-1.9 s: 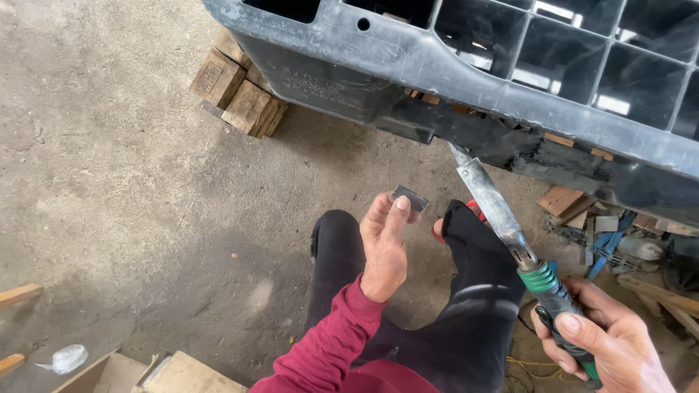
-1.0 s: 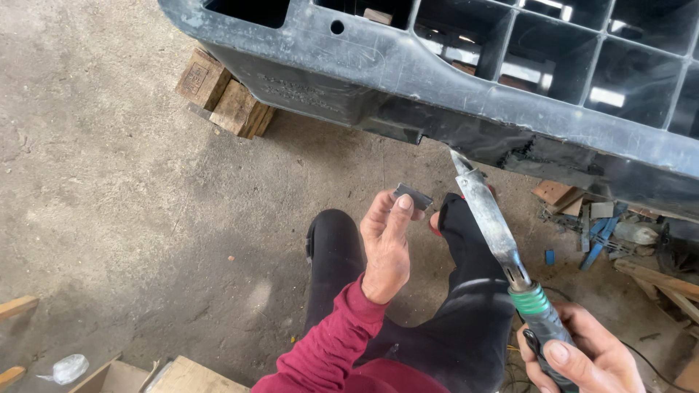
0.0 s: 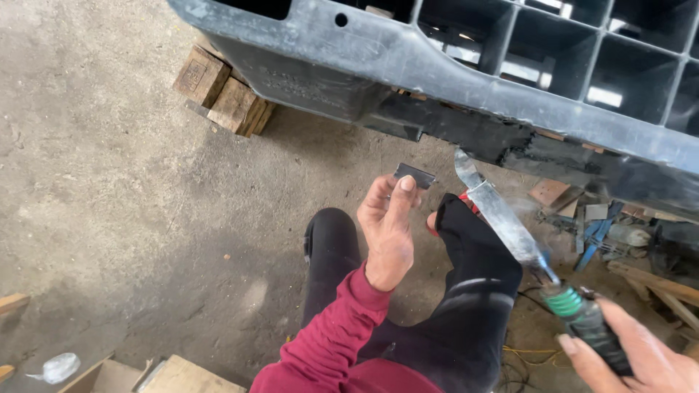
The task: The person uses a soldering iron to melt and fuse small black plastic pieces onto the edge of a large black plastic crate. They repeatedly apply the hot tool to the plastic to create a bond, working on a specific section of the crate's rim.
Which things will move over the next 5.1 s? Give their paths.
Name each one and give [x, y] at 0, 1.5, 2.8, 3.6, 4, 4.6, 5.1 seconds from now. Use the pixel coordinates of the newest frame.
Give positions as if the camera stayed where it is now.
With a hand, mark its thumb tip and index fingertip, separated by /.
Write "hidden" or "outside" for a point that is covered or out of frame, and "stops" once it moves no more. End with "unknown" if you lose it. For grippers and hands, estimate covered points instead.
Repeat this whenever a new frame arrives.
soldering iron with green and black handle: [543, 271] [526, 285] [550, 270] [559, 259] [521, 261] [492, 269] [487, 261]
small black plastic piece: [415, 176] [439, 153] [440, 151] [436, 157] [414, 185] [407, 155] [377, 185]
left hand: [407, 182]/[413, 184] [431, 158]/[437, 160] [434, 158]/[439, 154] [427, 160]/[431, 171] [406, 193]/[409, 193] [405, 159]/[400, 148] [371, 189]/[375, 186]
right hand: [567, 339]/[595, 298] [530, 342]/[539, 311] [562, 329]/[582, 297] [581, 318]/[600, 286] [539, 327]/[536, 300] [503, 337]/[503, 297] [507, 331]/[500, 297]

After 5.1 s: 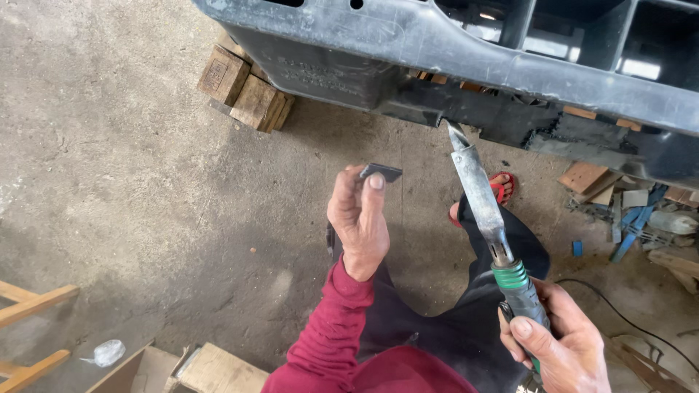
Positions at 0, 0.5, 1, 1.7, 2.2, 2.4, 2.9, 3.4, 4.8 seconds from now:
soldering iron with green and black handle: [500, 250] [551, 251] [621, 265] [615, 260] [628, 259] [632, 261] [595, 268] [576, 280] [582, 291]
small black plastic piece: [381, 172] [418, 166] [463, 127] [464, 76] [466, 80] [474, 81] [464, 79] [472, 80] [469, 85]
left hand: [375, 177]/[379, 174] [410, 175]/[412, 166] [443, 130]/[429, 122] [459, 63]/[446, 50] [459, 54]/[449, 49] [466, 63]/[456, 52] [465, 61]/[446, 50] [464, 81]/[453, 53] [457, 92]/[450, 60]
right hand: [520, 322]/[515, 286] [580, 328]/[625, 283] [637, 352]/[683, 299] [644, 349]/[692, 289] [654, 346]/outside [651, 341]/outside [648, 367]/[663, 291] [636, 382]/[647, 323] [648, 392]/[651, 335]

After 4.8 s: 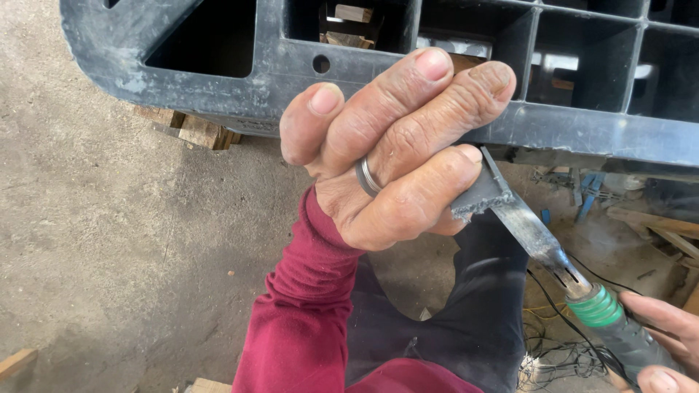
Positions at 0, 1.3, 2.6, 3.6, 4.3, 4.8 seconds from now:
soldering iron with green and black handle: [568, 275] [567, 275] [582, 270] [634, 278] [596, 275] [594, 281]
small black plastic piece: [482, 186] [478, 194] [414, 208] [441, 176] [452, 174] [445, 171]
left hand: [468, 198]/[450, 148] [452, 221]/[446, 155] [407, 216]/[408, 217] [433, 185]/[433, 195] [445, 182]/[445, 182] [441, 183]/[442, 181]
right hand: [639, 368]/[634, 310] [648, 372]/[641, 312] [628, 340]/[646, 299] [642, 340]/[685, 316] [614, 332]/[641, 299] [610, 336]/[638, 304]

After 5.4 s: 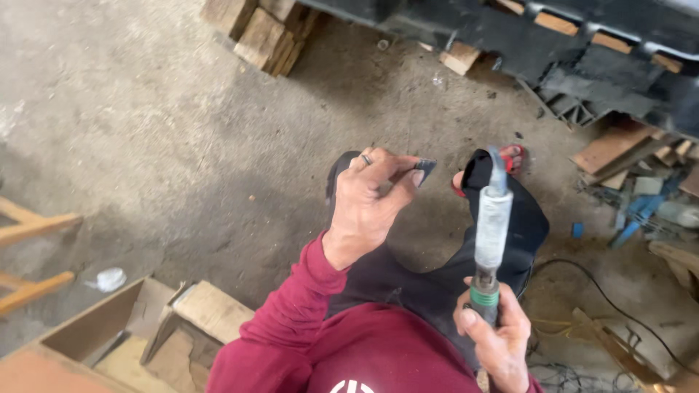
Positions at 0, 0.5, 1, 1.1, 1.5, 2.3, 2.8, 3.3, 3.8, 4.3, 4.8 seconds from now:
soldering iron with green and black handle: [487, 265] [460, 277] [462, 279] [460, 277] [460, 275] [459, 268] [461, 270] [454, 271] [465, 270] [538, 264] [519, 250]
small black plastic piece: [423, 169] [439, 196] [441, 193] [439, 191] [438, 187] [431, 179] [430, 179] [425, 178] [430, 176] [469, 113] [472, 86]
left hand: [413, 181]/[413, 168] [431, 205]/[432, 194] [433, 200]/[437, 191] [433, 198]/[435, 188] [431, 195]/[434, 185] [424, 187]/[424, 177] [423, 187]/[423, 177] [422, 186]/[424, 175] [425, 183]/[423, 171] [459, 123]/[458, 125] [464, 95]/[458, 105]
right hand: [467, 315]/[473, 283] [460, 327]/[461, 298] [459, 323]/[463, 295] [457, 322]/[461, 295] [457, 321]/[461, 294] [460, 316]/[463, 291] [458, 316]/[463, 289] [454, 314]/[463, 288] [465, 316]/[469, 291] [519, 304]/[526, 281] [502, 295]/[509, 273]

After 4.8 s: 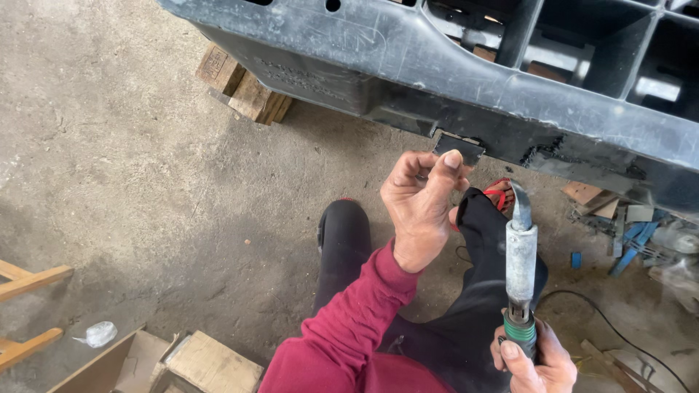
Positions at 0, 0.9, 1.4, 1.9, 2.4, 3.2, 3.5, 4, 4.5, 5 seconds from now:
soldering iron with green and black handle: [519, 293] [514, 298] [524, 292] [555, 284] [534, 278] [561, 264] [523, 261] [537, 263] stops
small black plastic piece: [459, 150] [457, 145] [455, 143] [454, 145] [448, 147] [442, 144] [415, 159] [413, 164] [421, 161] [418, 160]
left hand: [451, 160]/[447, 166] [448, 154]/[443, 160] [447, 155]/[445, 161] [448, 151]/[442, 160] [440, 152]/[438, 160] [435, 159]/[436, 172] [410, 166]/[413, 165] [408, 174]/[411, 169] [413, 167]/[420, 166] [410, 168]/[415, 169]
right hand: [506, 342]/[511, 316] [505, 346]/[510, 319] [510, 343]/[513, 314] [539, 334]/[544, 315] [529, 334]/[546, 299] [574, 319]/[595, 279] [548, 319]/[542, 283] [573, 320]/[561, 310] [577, 317]/[571, 293] [577, 324]/[575, 298]

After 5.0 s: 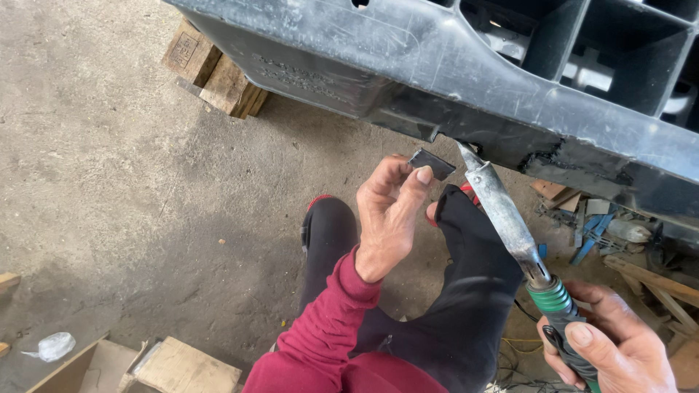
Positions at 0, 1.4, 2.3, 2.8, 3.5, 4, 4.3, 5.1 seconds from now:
soldering iron with green and black handle: [533, 265] [533, 274] [534, 277] [543, 281] [533, 280] [544, 283] [551, 288] [535, 279]
small black plastic piece: [433, 165] [437, 171] stops
left hand: [424, 174]/[428, 174] [430, 183]/[431, 186] [433, 184]/[435, 185] [435, 183]/[438, 184] [438, 182]/[440, 184] [435, 178]/[437, 179] [433, 179]/[435, 183] [437, 182]/[440, 185]
right hand: [571, 320]/[564, 293] [572, 351]/[572, 306] [570, 351]/[572, 310] [581, 354]/[582, 314] [577, 356]/[576, 315] [587, 357]/[581, 317] [588, 359]/[590, 318] [580, 355]/[581, 318]

